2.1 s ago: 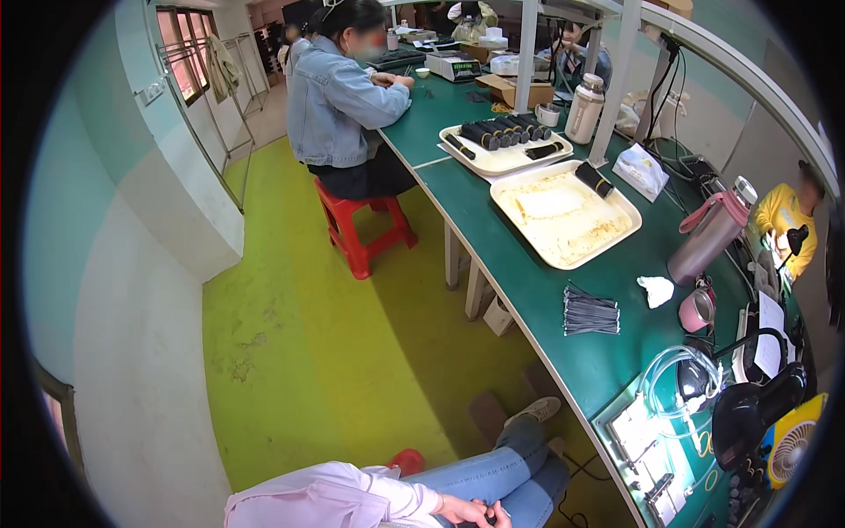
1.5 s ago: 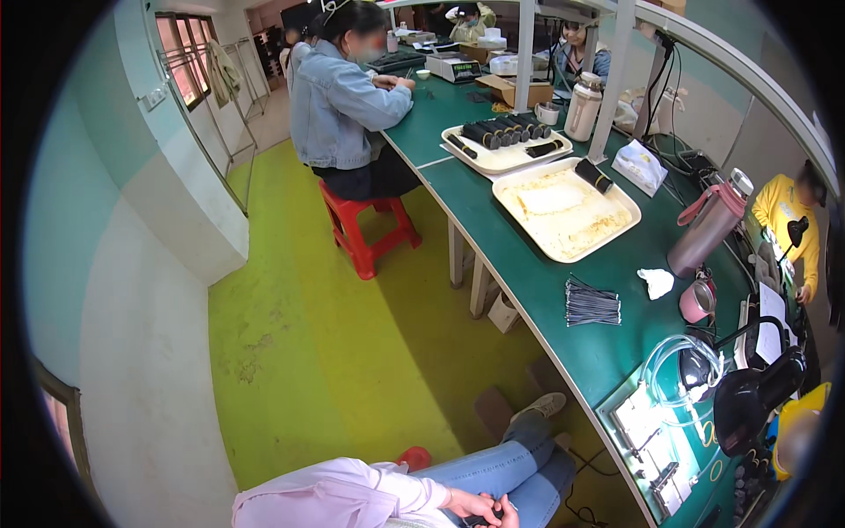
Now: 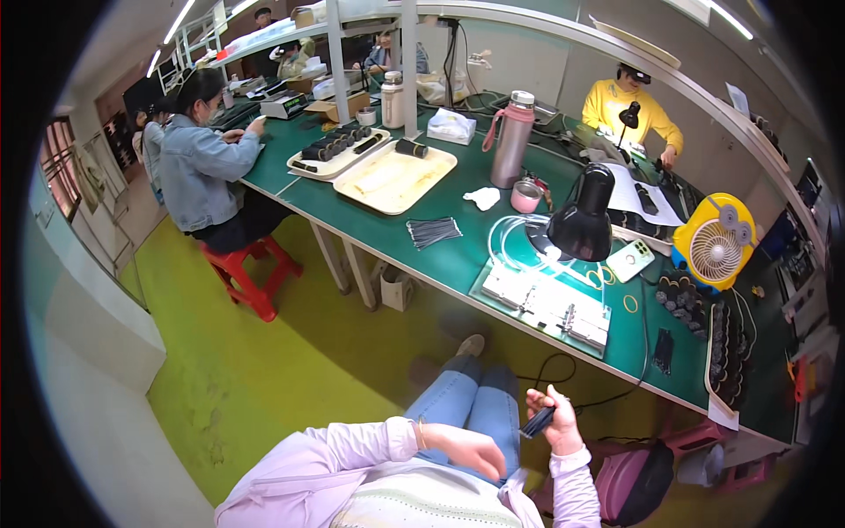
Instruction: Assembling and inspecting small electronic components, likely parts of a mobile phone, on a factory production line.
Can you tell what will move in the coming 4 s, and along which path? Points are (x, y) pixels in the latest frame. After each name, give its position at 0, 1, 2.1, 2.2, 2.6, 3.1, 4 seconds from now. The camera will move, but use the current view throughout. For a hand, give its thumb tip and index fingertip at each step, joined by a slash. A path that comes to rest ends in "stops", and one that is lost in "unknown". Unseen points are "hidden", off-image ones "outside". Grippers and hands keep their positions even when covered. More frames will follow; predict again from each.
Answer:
bundle of thin black cables: (539, 422) (577, 416) (487, 432) (487, 432) (474, 441) (469, 453) (462, 459)
left hand: (490, 480)/(503, 475) (318, 467)/(316, 482) (493, 444)/(496, 439) (492, 448)/(495, 446) (477, 450)/(481, 450) (473, 463)/(478, 461) (465, 470)/(468, 469)
right hand: (553, 386)/(548, 403) (599, 370)/(596, 400) (487, 404)/(473, 410) (485, 408)/(471, 414) (476, 415)/(461, 424) (510, 410)/(496, 405) (564, 470)/(551, 464)

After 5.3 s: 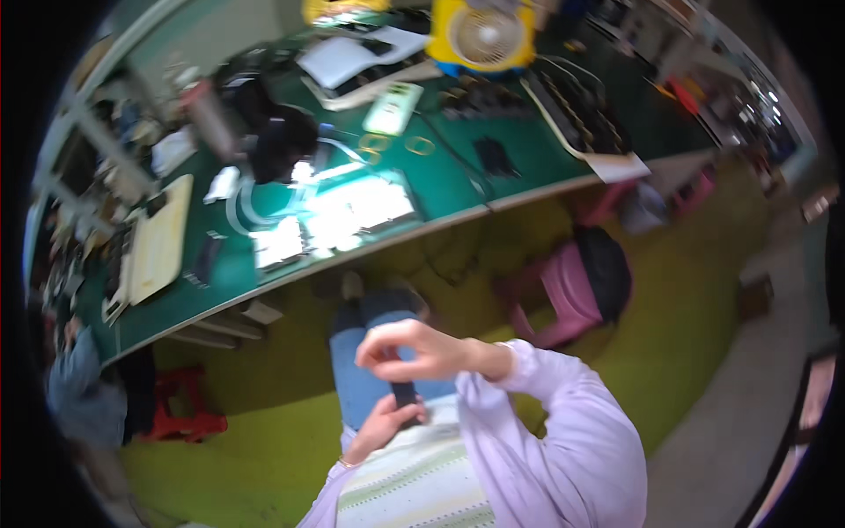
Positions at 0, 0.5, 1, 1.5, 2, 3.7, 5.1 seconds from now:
bundle of thin black cables: (405, 400) (399, 400) (396, 386) (368, 335) (351, 294) stops
left hand: (416, 407)/(421, 404) (410, 402)/(411, 399) (402, 384)/(404, 379) (385, 335)/(388, 327) (366, 287)/(369, 282) (361, 282)/(360, 273) (363, 285)/(358, 275)
right hand: (381, 374)/(368, 366) (379, 361)/(374, 357) (396, 371)/(396, 374) (372, 307)/(370, 315) (354, 259)/(350, 267) (350, 251)/(350, 267) (347, 251)/(347, 264)

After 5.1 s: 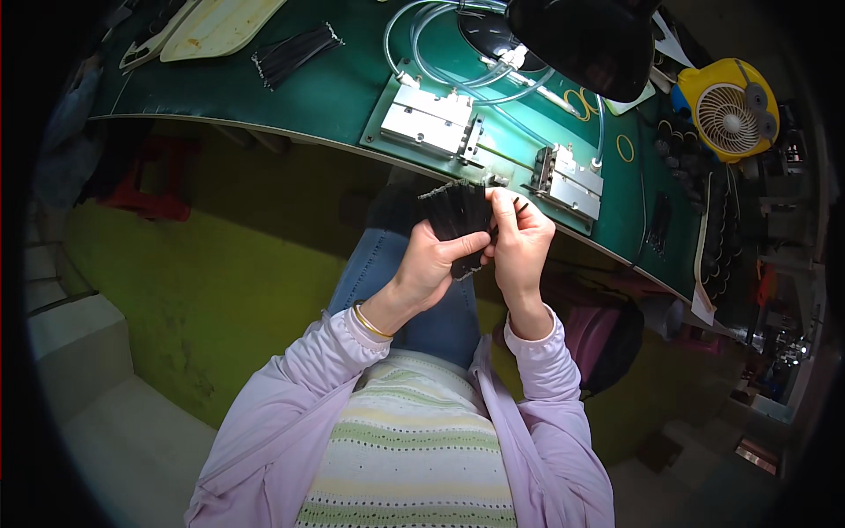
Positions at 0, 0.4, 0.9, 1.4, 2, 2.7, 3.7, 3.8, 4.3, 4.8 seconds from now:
bundle of thin black cables: (461, 227) (464, 223) (459, 223) (459, 224) (462, 224) (460, 226) (457, 288) (456, 290) (443, 281) (438, 263)
left hand: (487, 238)/(489, 222) (489, 233)/(491, 213) (485, 234)/(487, 216) (485, 231)/(488, 213) (487, 231)/(489, 215) (483, 236)/(486, 215) (479, 292)/(485, 269) (480, 300)/(486, 278) (459, 288)/(462, 275) (458, 269)/(461, 256)
right hand: (501, 189)/(484, 197) (504, 185)/(486, 195) (498, 188)/(482, 198) (503, 188)/(484, 192) (503, 186)/(486, 201) (500, 191)/(483, 202) (504, 254)/(483, 271) (506, 263)/(483, 278) (475, 253)/(460, 266) (471, 233)/(457, 253)

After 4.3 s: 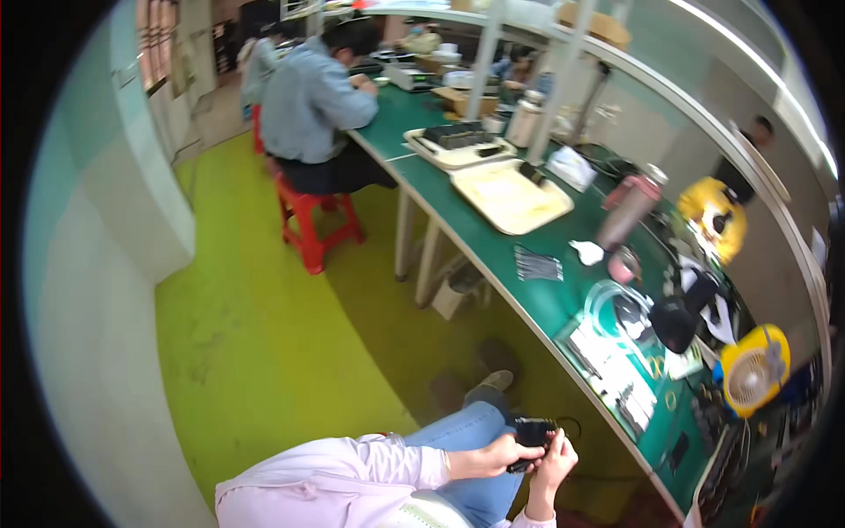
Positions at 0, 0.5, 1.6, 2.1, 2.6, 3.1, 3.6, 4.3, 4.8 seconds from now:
bundle of thin black cables: (531, 442) (533, 431) (555, 423) (569, 415) (565, 407) (569, 403) (567, 408) (563, 410) (557, 408)
left hand: (541, 448)/(545, 443) (545, 438)/(549, 432) (566, 437)/(568, 431) (579, 427)/(583, 419) (576, 418)/(579, 411) (579, 415)/(582, 407) (577, 418)/(582, 410) (569, 419)/(573, 417) (562, 414)/(566, 406)
right hand: (561, 431)/(545, 438) (564, 419)/(549, 429) (584, 420)/(574, 419) (595, 408)/(588, 407) (594, 398)/(584, 399) (597, 395)/(585, 397) (596, 397)/(582, 408) (584, 406)/(577, 405) (579, 403)/(571, 403)

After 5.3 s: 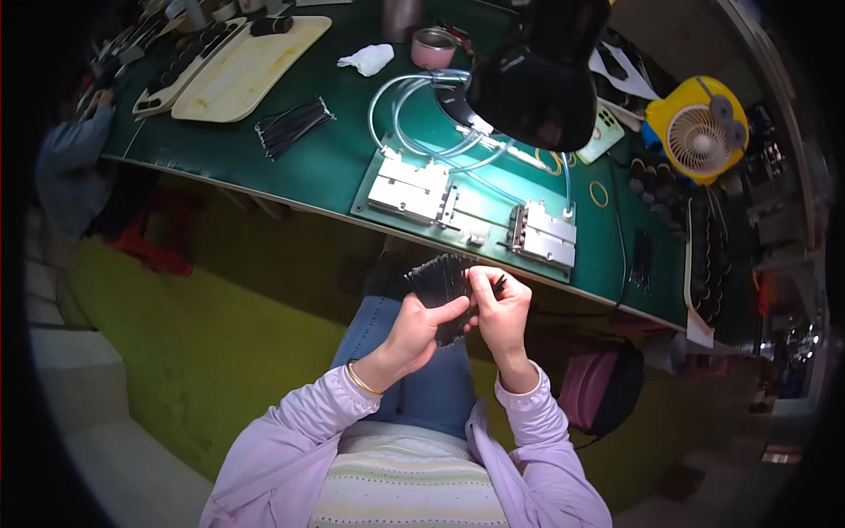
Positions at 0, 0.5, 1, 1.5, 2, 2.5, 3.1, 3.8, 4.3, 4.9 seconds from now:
right hand: (477, 271)/(468, 278) (474, 281)/(466, 287) (473, 279)/(467, 281) (470, 282)/(466, 284) (480, 266)/(469, 270) (483, 257)/(470, 263) (486, 255)/(472, 266) (484, 253)/(470, 263) (485, 253)/(471, 268) (482, 260)/(470, 269)

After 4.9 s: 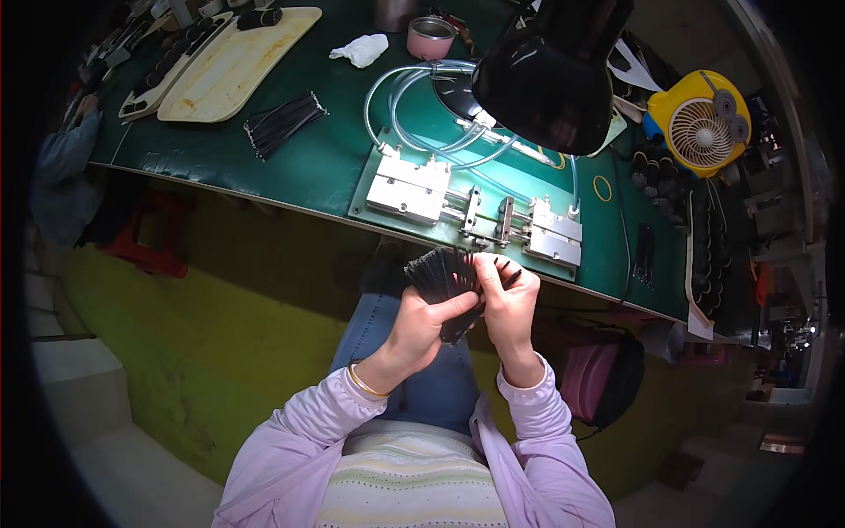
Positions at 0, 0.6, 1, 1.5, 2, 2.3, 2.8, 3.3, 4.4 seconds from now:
bundle of thin black cables: (448, 289) (448, 285) (445, 285) (446, 286) (448, 287) (445, 288) (446, 287) (450, 291) (453, 314)
left hand: (472, 296)/(472, 278) (475, 294)/(474, 276) (473, 294)/(470, 280) (475, 290)/(470, 278) (477, 288)/(472, 281) (475, 293)/(471, 282) (477, 294)/(470, 282) (481, 298)/(473, 287) (468, 319)/(470, 310)
right hand: (484, 255)/(471, 265) (486, 250)/(473, 260) (480, 255)/(471, 267) (487, 250)/(474, 257) (489, 248)/(474, 260) (485, 255)/(471, 263) (488, 248)/(471, 254) (490, 251)/(474, 261) (478, 284)/(472, 296)

